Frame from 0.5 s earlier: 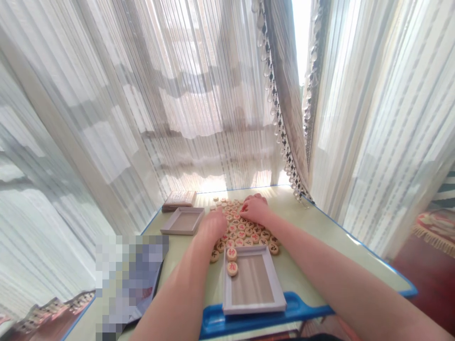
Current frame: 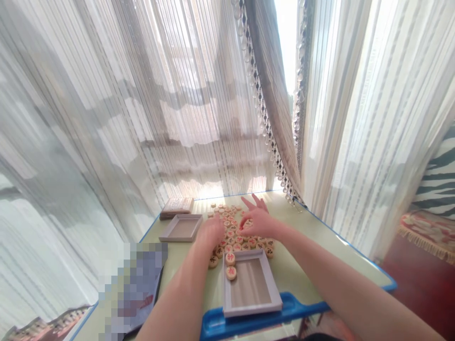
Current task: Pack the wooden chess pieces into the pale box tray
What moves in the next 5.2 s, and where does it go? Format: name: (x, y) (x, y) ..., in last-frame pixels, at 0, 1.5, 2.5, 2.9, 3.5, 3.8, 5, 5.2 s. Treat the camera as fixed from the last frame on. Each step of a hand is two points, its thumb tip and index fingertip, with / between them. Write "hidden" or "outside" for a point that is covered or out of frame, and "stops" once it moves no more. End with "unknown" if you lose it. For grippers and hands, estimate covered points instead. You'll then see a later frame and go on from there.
round wooden chess piece with red 炮 character: (242, 227) (230, 269) (229, 272) stops
left hand: (220, 226)/(221, 223) (215, 243)/(216, 253) (214, 245)/(215, 256) (210, 243)/(213, 253) (211, 219)/(214, 217) (215, 222)/(218, 225) (208, 226)/(216, 218) (210, 224)/(217, 220)
right hand: (239, 236)/(241, 231) (231, 279)/(226, 272) (237, 282)/(234, 280) (242, 258)/(236, 255) (219, 221)/(216, 222) (220, 220)/(217, 223) (216, 222)/(218, 221) (216, 222)/(218, 222)

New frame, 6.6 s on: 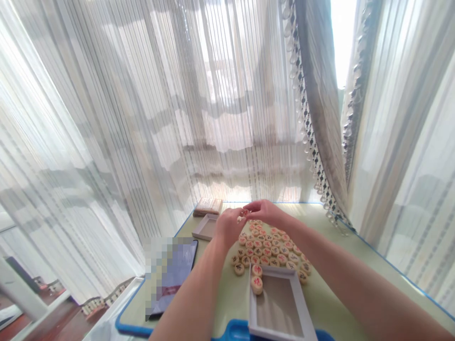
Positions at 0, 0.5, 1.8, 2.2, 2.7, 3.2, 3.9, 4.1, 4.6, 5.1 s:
round wooden chess piece with red 炮 character: (245, 213) (279, 233) (270, 308) (269, 312) (267, 309) (265, 311) (260, 305) (260, 306) stops
left hand: (246, 217)/(245, 214) (253, 236)/(258, 236) (250, 261)/(256, 262) stops
right hand: (246, 218)/(241, 214) (277, 234)/(276, 223) (276, 311)/(274, 306) (273, 316)/(273, 310) (278, 304)/(275, 311) (280, 308)/(274, 318) (276, 311)/(267, 312) (276, 313)/(268, 313) (275, 310)/(268, 311) (271, 309)/(263, 302)

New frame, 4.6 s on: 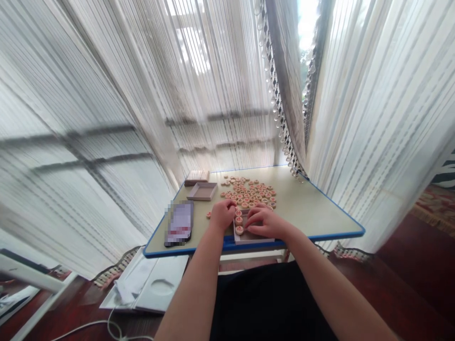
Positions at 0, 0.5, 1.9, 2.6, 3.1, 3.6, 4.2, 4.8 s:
right hand: (248, 228)/(245, 230) (246, 228)/(241, 227) (245, 225)/(241, 218) (251, 222)/(248, 226) (250, 229)/(242, 231) (251, 222)/(247, 224) (242, 231)/(239, 235) (243, 226)/(243, 227)

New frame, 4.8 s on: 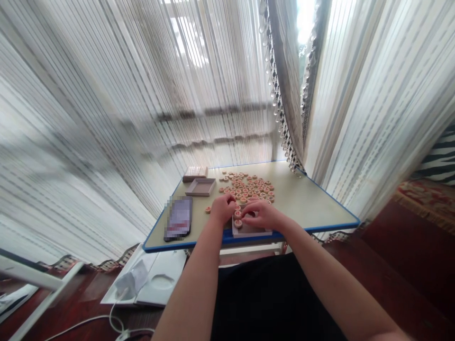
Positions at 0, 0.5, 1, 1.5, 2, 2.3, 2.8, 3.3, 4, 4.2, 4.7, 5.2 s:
left hand: (231, 202)/(236, 203) (232, 202)/(236, 203) (231, 201)/(235, 202) (229, 201)/(234, 203) (231, 195)/(236, 197) (236, 180)/(241, 179) (238, 183)/(241, 185) (235, 184)/(240, 185) (238, 184)/(245, 183) (242, 184)/(248, 184) (237, 178)/(245, 177) (249, 183)/(250, 179)
right hand: (241, 220)/(241, 220) (240, 226)/(238, 226) (240, 222)/(241, 225) (249, 195)/(249, 197) (266, 175)/(265, 175) (269, 176)/(265, 176) (262, 180)/(257, 179) (268, 179)/(263, 180) (260, 183)/(257, 185) (257, 184)/(256, 185) (254, 187)/(257, 186) (252, 183)/(251, 182)

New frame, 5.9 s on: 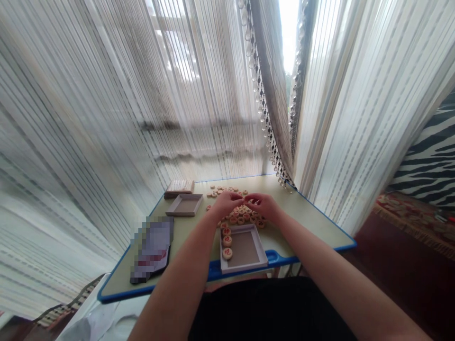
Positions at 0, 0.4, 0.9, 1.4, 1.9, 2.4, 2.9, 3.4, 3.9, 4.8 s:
round wooden chess piece with red 車 character: (245, 199) (247, 209) (233, 246) (229, 250) stops
left hand: (245, 201)/(245, 202) (232, 197)/(234, 199) (222, 235)/(224, 228) (223, 233)/(226, 230) (218, 236)/(225, 231) (216, 236)/(224, 231) (215, 237)/(224, 232) (217, 226)/(223, 228) (221, 200)/(223, 198) (231, 210)/(230, 212)
right hand: (246, 204)/(243, 200) (246, 211)/(247, 210) (232, 255)/(231, 248) (227, 257)/(225, 250) (228, 257)/(225, 248) (232, 254)/(227, 251) (236, 251)/(232, 244) (236, 251)/(231, 244) (240, 211)/(237, 210) (241, 211)/(238, 211)

